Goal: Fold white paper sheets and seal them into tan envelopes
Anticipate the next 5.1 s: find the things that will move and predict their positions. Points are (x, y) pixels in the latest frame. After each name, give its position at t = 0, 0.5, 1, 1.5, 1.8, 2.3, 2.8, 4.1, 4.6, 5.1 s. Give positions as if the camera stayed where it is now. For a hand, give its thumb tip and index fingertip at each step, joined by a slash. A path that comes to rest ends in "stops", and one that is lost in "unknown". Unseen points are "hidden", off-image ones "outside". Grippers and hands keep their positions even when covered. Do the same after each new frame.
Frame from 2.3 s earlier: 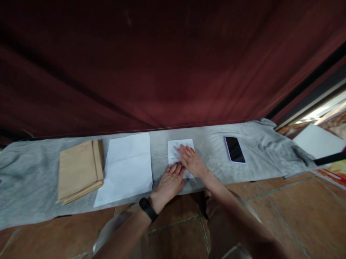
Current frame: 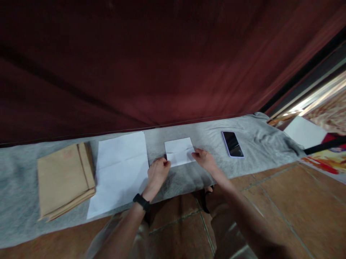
left hand: (168, 162)/(168, 166) (172, 161)/(173, 156) (184, 168)/(182, 156) (184, 166)/(181, 154) (184, 165)/(181, 153) (185, 166)/(182, 152) (185, 165)/(182, 152) (186, 165)/(184, 153) (186, 165)/(184, 153) (172, 153)/(161, 141)
right hand: (193, 154)/(194, 157) (193, 152)/(194, 155) (192, 150)/(193, 153) (192, 148)/(193, 150) (192, 147)/(192, 148) (192, 145)/(193, 146) (191, 144)/(193, 145) (190, 143)/(193, 143) (192, 145)/(193, 143) (190, 147)/(193, 148)

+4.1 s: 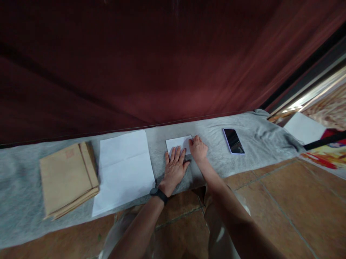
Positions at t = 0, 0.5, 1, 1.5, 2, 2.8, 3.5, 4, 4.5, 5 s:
small folded white paper: (179, 145) (180, 146) (180, 147) (185, 153) (185, 151) (184, 155) (185, 152) (184, 151) stops
left hand: (188, 162)/(185, 150) (188, 163)/(185, 151) (174, 151)/(163, 139) (175, 171)/(185, 164) (174, 175)/(187, 169) (179, 184)/(187, 174) (176, 164)/(173, 171) (174, 159)/(172, 151) (174, 156)/(175, 155) (173, 156)/(174, 154)
right hand: (192, 140)/(194, 141) (193, 143)/(194, 140) (192, 145)/(195, 145) (204, 157)/(198, 157) (178, 161)/(173, 157) (183, 160)/(179, 151) (203, 161)/(200, 163) (197, 152)/(199, 157) (196, 150)/(198, 154) (196, 147)/(197, 150)

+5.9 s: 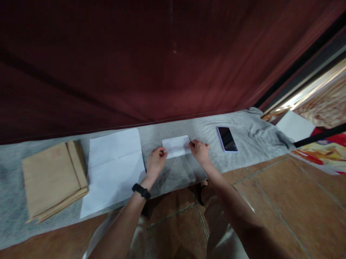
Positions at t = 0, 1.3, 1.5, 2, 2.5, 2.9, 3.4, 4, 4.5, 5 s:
small folded white paper: (176, 147) (176, 146) (175, 146) (175, 146) (177, 146) (176, 146) (175, 143) (173, 147) (175, 154) (173, 154)
left hand: (166, 154)/(167, 151) (166, 152)/(166, 148) (166, 152)/(166, 148) (176, 159)/(175, 148) (177, 160)/(173, 148) (177, 158)/(173, 148) (172, 154)/(173, 149) (165, 149)/(162, 145) (166, 160)/(161, 149) (165, 161)/(162, 150)
right hand: (191, 144)/(192, 147) (177, 151)/(179, 142) (177, 151)/(179, 142) (178, 152)/(180, 142) (190, 148)/(192, 140) (191, 148)/(191, 146) (188, 139)/(185, 142) (185, 149)/(185, 146) (186, 147)/(184, 139) (174, 160)/(174, 149)

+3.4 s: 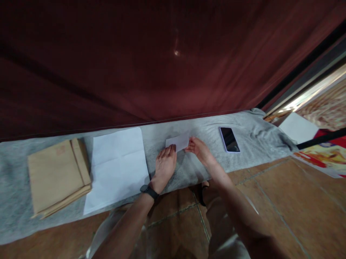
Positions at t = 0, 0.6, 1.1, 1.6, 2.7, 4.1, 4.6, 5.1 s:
small folded white paper: (178, 142) (175, 147) (177, 153) (175, 154) (178, 154) (177, 154) (177, 154) (179, 157)
left hand: (175, 153)/(175, 148) (168, 148)/(164, 145) (169, 159)/(163, 148) (168, 161)/(164, 150) (175, 160)/(170, 148) (174, 162)/(167, 149) (169, 162)/(166, 151) (164, 160)/(165, 150)
right hand: (191, 138)/(187, 141) (188, 149)/(187, 146) (188, 147)/(186, 139) (176, 160)/(176, 149) (184, 157)/(185, 145) (189, 157)/(186, 149) (188, 151)/(185, 142) (189, 150)/(186, 145)

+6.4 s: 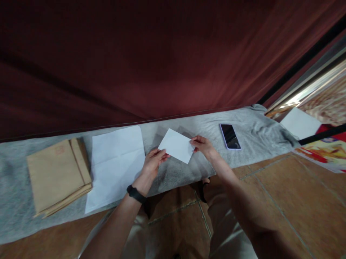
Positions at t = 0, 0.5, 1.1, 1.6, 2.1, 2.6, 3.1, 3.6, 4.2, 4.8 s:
small folded white paper: (177, 146) (175, 142) (173, 142) (172, 138) (182, 133) (178, 142) (174, 148) stops
left hand: (168, 150)/(163, 153) (169, 151)/(163, 152) (168, 152)/(165, 152) (164, 145)/(163, 149) (175, 151)/(175, 151) (173, 155)/(170, 152) (167, 157)/(165, 153) (164, 155)/(162, 147) (162, 155)/(159, 146) (181, 164)/(177, 150)
right hand: (189, 142)/(192, 142) (182, 152)/(181, 148) (183, 153)/(182, 149) (180, 151)/(179, 138) (188, 142)/(186, 143) (187, 145)/(189, 147) (186, 149)/(181, 146) (172, 171)/(170, 159) (182, 166)/(181, 153) (185, 161)/(183, 150)

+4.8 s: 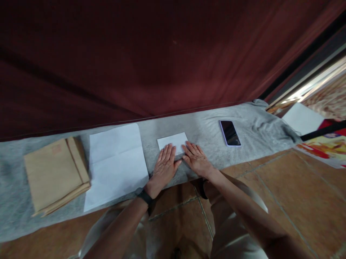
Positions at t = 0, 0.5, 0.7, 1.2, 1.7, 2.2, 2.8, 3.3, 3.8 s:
small folded white paper: (173, 144) (173, 145) (174, 145) (172, 145) (172, 146) (174, 146) (172, 148) (182, 146) (182, 154)
left hand: (179, 162)/(176, 148) (172, 159)/(164, 146) (171, 159)/(164, 146) (169, 158)/(164, 146) (167, 157)/(162, 147) (167, 158)/(162, 147) (162, 146)/(162, 143) (168, 154)/(176, 151) (169, 169)/(179, 164)
right hand: (184, 158)/(182, 147) (185, 154)/(185, 144) (185, 151)/(186, 140) (175, 150)/(174, 141) (183, 143)/(185, 134) (186, 141)/(187, 140) (184, 144)/(185, 144) (193, 143)/(190, 141) (197, 143)/(188, 141)

